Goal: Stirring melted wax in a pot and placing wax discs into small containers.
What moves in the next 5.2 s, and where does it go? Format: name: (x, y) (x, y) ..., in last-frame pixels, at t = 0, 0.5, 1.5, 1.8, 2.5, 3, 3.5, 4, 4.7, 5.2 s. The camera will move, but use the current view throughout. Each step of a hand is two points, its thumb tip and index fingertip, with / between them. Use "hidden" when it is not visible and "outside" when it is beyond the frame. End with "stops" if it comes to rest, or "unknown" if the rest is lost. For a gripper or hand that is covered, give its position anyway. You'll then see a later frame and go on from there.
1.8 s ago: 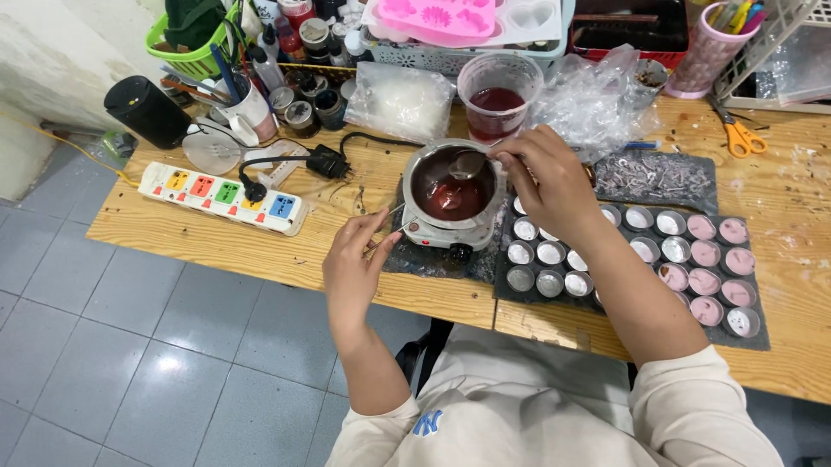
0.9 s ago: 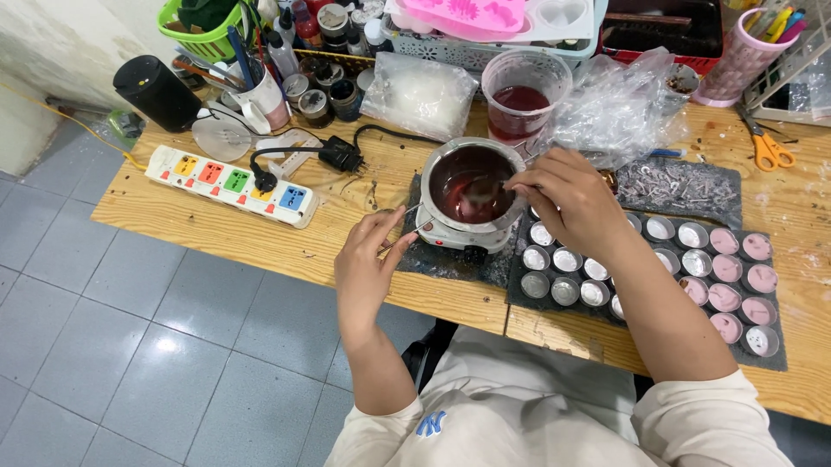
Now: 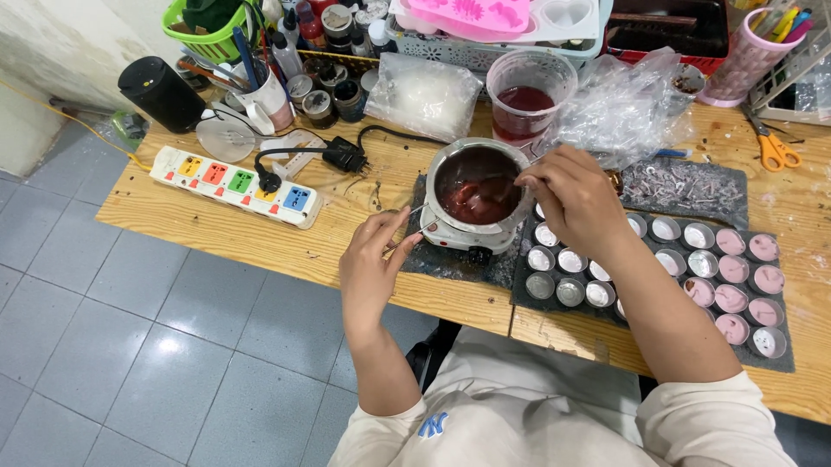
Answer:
metal spoon: (506, 185) (500, 182) (507, 177) (494, 184) (489, 187) (492, 179) (500, 171) (508, 178) (505, 174) (511, 188)
right hand: (526, 181)/(524, 180) (526, 179)/(524, 177) (531, 174)/(531, 173) (524, 181)/(521, 178) (514, 195)/(509, 191) (512, 184)/(508, 179) (515, 184)/(513, 177) (525, 185)/(521, 181) (537, 173)/(531, 171) (558, 150)/(542, 161)

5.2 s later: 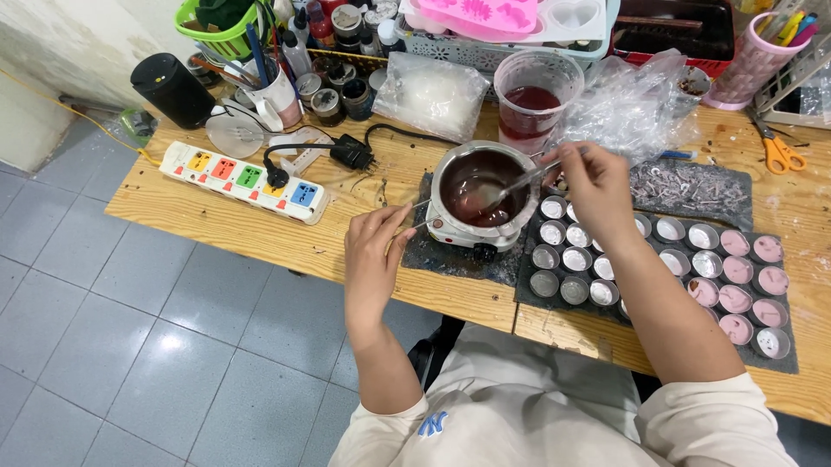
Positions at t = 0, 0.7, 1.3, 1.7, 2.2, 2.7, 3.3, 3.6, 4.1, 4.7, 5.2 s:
metal spoon: (514, 187) (511, 173) (503, 179) (516, 194) (514, 168) (506, 192) (514, 168) (509, 195) (503, 216) (513, 216) (513, 216)
metal tweezers: hidden hidden hidden hidden hidden hidden hidden hidden hidden (626, 245) (539, 172)
right hand: (562, 149)/(545, 160) (531, 174)/(531, 171) (531, 179)/(527, 174) (530, 186)/(538, 183) (535, 175)/(540, 171) (518, 191)/(522, 183) (538, 172)/(541, 170) (521, 188)/(528, 188) (514, 234)/(518, 210) (634, 271)/(656, 271) (570, 189)/(568, 167)

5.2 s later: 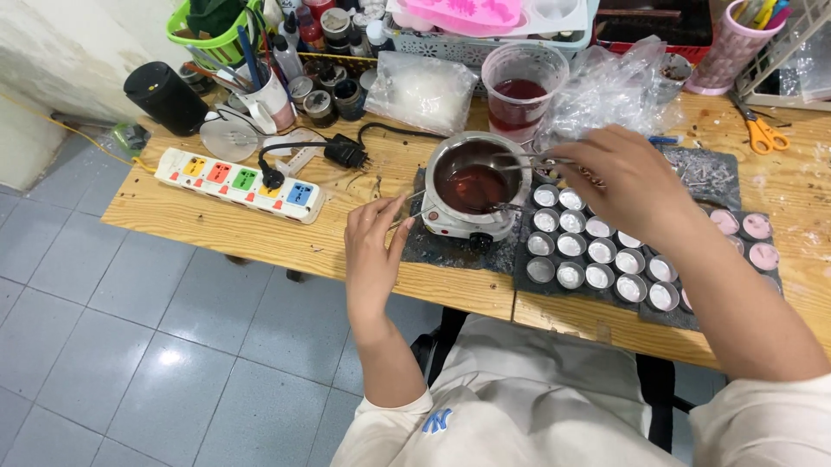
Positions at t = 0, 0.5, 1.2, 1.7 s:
metal tweezers: (527, 161) (475, 169) (577, 148) (741, 158)
right hand: (558, 175)/(555, 155) (503, 167)/(493, 163) (616, 154)/(611, 148) (757, 168)/(760, 171)

